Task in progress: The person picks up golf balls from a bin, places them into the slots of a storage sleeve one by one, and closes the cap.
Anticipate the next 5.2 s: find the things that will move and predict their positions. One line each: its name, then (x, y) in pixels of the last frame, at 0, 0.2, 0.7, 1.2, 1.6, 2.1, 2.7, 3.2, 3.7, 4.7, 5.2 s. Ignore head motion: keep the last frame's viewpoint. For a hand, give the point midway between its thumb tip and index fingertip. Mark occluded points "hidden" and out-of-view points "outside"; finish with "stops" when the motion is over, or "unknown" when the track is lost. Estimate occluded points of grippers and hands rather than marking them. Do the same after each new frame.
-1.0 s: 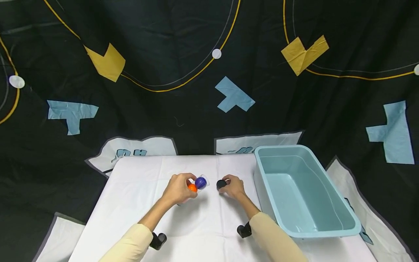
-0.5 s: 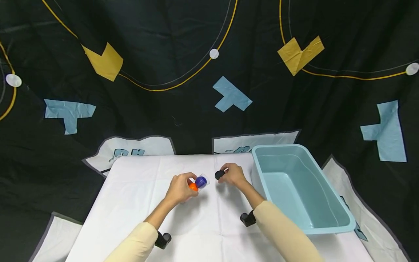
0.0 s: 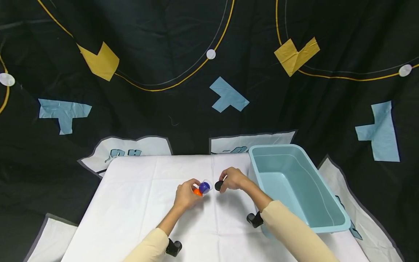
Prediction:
right hand: (222, 187) (222, 188) (224, 188) (216, 188) (213, 187) (212, 188) (213, 188) (213, 188) (213, 185) (211, 186) (209, 185)

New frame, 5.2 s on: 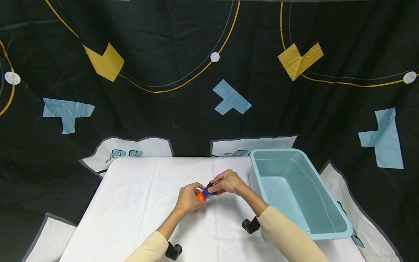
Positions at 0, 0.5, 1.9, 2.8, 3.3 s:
black sleeve cap: (212, 188) (214, 190) (213, 189) (210, 188) (215, 180)
left hand: (206, 198) (207, 199) (206, 198) (205, 196) (212, 190)
right hand: (210, 188) (212, 190) (211, 188) (212, 187) (225, 181)

